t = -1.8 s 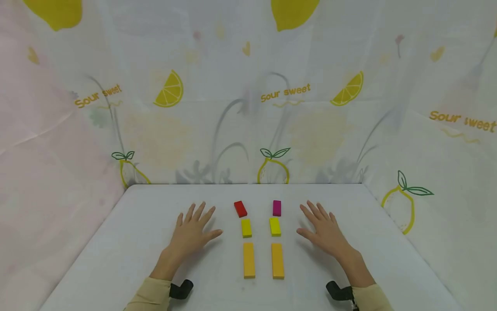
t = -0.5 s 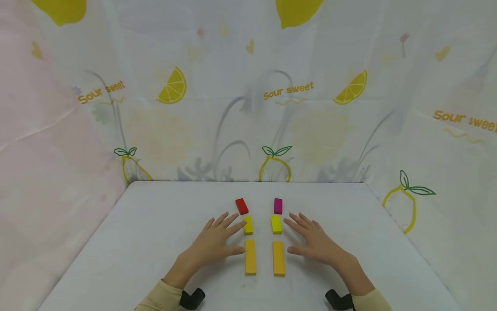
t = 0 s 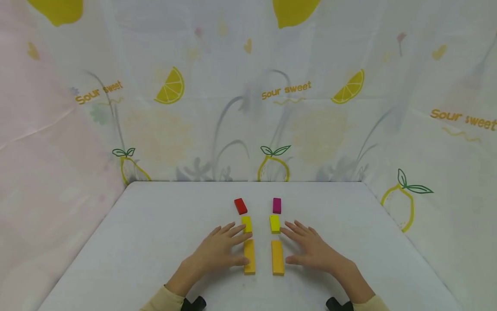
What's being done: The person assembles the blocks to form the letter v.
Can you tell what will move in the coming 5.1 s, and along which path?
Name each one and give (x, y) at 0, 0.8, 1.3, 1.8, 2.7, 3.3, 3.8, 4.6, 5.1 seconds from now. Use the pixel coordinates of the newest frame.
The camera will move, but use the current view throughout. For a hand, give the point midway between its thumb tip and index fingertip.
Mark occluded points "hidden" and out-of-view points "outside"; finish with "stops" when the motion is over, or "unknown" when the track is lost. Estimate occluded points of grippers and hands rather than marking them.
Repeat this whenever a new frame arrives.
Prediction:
long orange block: (249, 257) (249, 257) (249, 257) (250, 257) (250, 255) (253, 255) (255, 262) (256, 277) (255, 277)
left hand: (247, 250) (249, 262) (248, 263) (248, 264) (249, 261) (252, 261) (254, 269) (254, 283) (255, 286)
right hand: (278, 245) (272, 258) stops

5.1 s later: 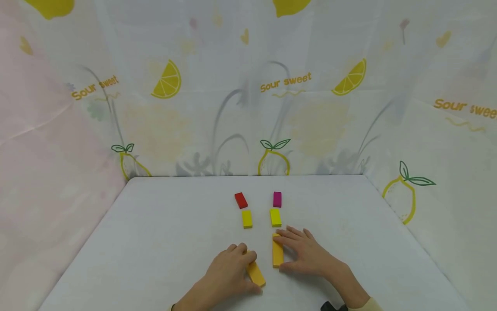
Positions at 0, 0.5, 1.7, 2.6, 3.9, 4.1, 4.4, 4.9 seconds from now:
long orange block: (278, 251) (278, 250) (280, 248) (284, 257) (278, 268) stops
right hand: (271, 253) (271, 254) (275, 253) (280, 264) (270, 276) stops

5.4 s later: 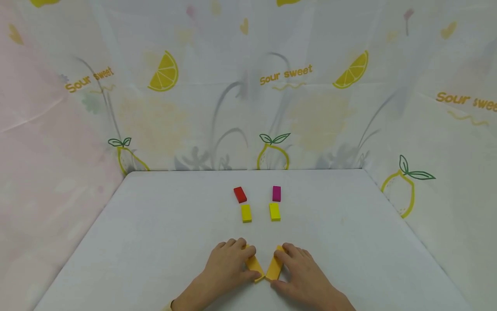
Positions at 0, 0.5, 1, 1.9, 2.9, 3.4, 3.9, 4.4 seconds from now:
left hand: (253, 269) (253, 270) (252, 270) (248, 264) (264, 288) stops
right hand: (268, 272) (269, 271) (269, 271) (280, 247) (286, 224) (283, 221) (281, 217) (277, 213)

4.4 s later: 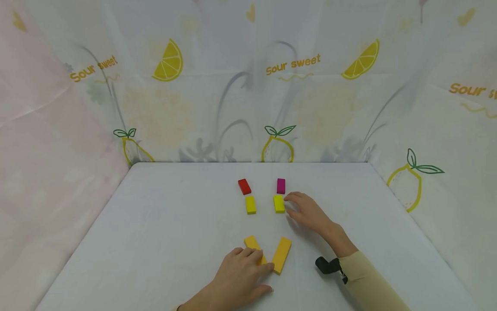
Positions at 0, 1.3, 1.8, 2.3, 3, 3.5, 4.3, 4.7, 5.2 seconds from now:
short yellow block: (279, 204) (279, 204) (279, 204) (280, 205) (286, 209) (288, 214) (289, 220) (290, 225) (290, 227)
right hand: (282, 206) (276, 208) (276, 208) (277, 207) (283, 212) (285, 216) (286, 224) (287, 228) (286, 229)

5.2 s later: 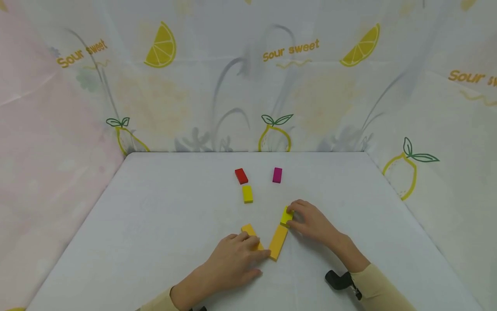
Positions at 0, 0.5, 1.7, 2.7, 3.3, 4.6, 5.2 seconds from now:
right hand: (283, 219) (282, 221) (281, 221) (278, 192) (277, 182) (274, 177) (274, 177)

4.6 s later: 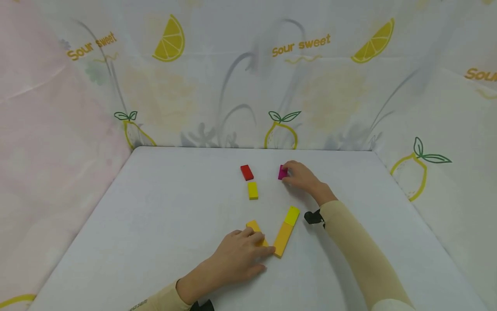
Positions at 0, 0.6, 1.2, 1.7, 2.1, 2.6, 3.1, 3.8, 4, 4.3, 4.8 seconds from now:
short magenta block: (283, 172) (283, 173) (287, 172) (289, 178) (292, 184) (293, 193) (297, 196) stops
right hand: (280, 175) (280, 174) (283, 174) (286, 181) (288, 188) (290, 196) (294, 200) stops

